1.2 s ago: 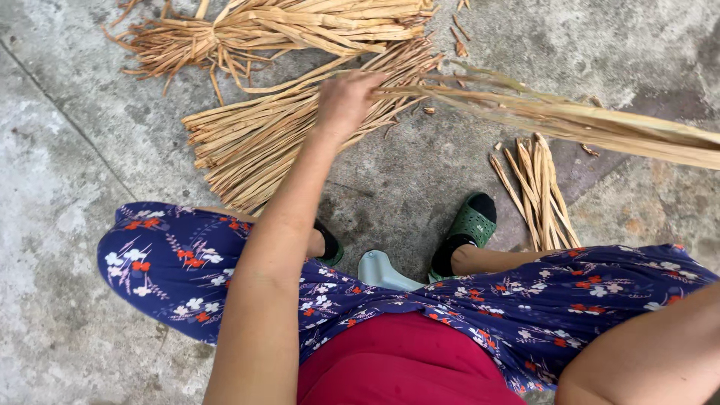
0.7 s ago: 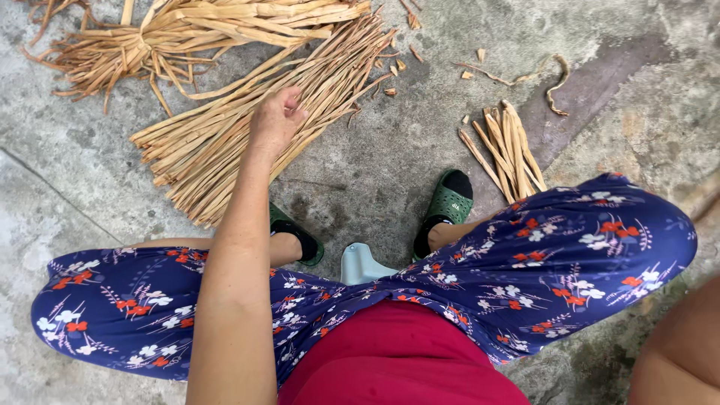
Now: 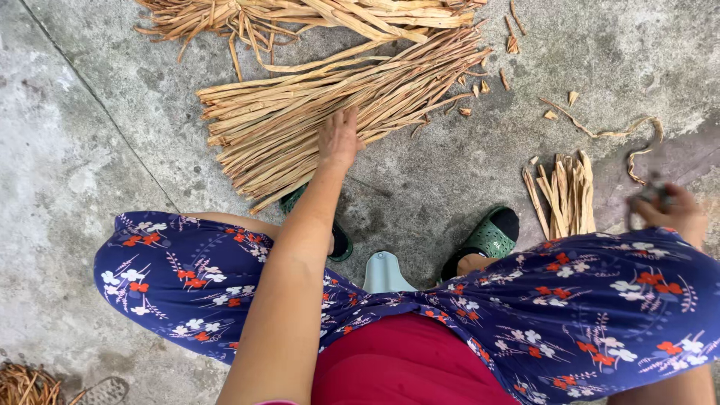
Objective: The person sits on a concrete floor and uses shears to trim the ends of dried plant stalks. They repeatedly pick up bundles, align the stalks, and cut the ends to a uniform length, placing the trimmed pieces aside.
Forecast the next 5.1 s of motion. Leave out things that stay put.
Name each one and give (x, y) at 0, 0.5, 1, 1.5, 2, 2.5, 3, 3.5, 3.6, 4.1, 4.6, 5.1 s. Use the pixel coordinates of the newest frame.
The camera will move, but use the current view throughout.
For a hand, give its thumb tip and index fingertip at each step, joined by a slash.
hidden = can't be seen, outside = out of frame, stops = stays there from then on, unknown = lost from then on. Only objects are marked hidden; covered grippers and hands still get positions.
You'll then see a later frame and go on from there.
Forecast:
metal shears with dark handles: (655, 196) (628, 163) (569, 90) (543, 56) (550, 52) (549, 87) (491, 113) (485, 115) (482, 116) (487, 121) (533, 120) (518, 128)
small bunch of dried stalks: hidden (357, 102) (310, 16) (489, 67) (455, 63) (390, 45) (388, 48) (378, 47) (381, 47) (384, 47) (368, 40) (386, 48)
left hand: (359, 140)/(356, 104) (358, 112)/(354, 91) (341, 1)/(342, 5) (443, 126)/(439, 88) (450, 85)/(466, 45) (399, 34)/(405, 43) (407, 44)/(417, 52) (409, 56)/(407, 49) (412, 59)/(409, 54) (417, 62)/(413, 57) (396, 53)/(397, 45) (408, 74)/(411, 65)
right hand: (625, 201)/(663, 187) (706, 162)/outside (537, 109)/(549, 66) (502, 61)/(523, 12) (497, 74)/(513, 30) (496, 122)/(530, 68) (461, 153)/(492, 95) (457, 152)/(486, 99) (456, 154)/(483, 101) (456, 152)/(492, 96) (509, 135)/(511, 110) (494, 149)/(492, 125)

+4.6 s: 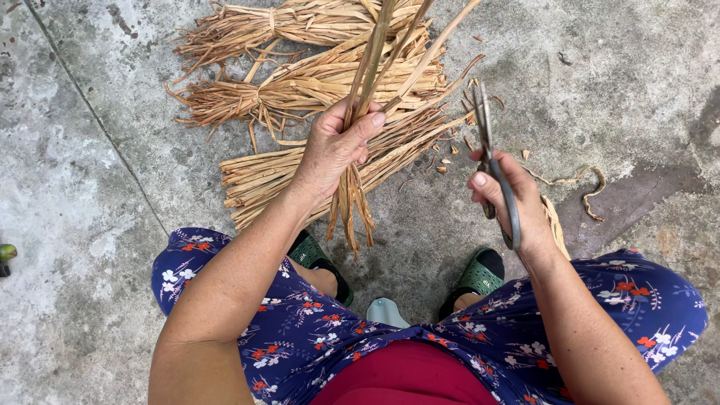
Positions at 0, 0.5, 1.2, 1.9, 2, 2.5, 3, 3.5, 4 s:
metal shears with dark handles: (489, 163) (479, 170) (542, 143) (519, 158) (518, 160) (528, 154) (568, 142) (538, 154) (516, 156)
small bunch of dried stalks: (360, 113) (373, 118) (375, 125) (373, 125) (376, 128) (384, 128) (411, 136) (407, 133) (413, 139)
left hand: (380, 119)/(380, 115) (391, 134)/(392, 129) (385, 145)/(387, 141) (384, 145)/(384, 144) (387, 149)/(386, 146) (389, 152)/(389, 146) (388, 162)/(376, 154) (385, 166)/(381, 157) (391, 173)/(390, 163)
right hand: (472, 174)/(472, 159) (463, 186)/(460, 171) (516, 153)/(521, 130) (486, 177)/(505, 142) (484, 179)/(503, 142) (493, 167)/(513, 144) (526, 153)/(549, 133) (506, 169)/(518, 143) (486, 176)/(496, 155)

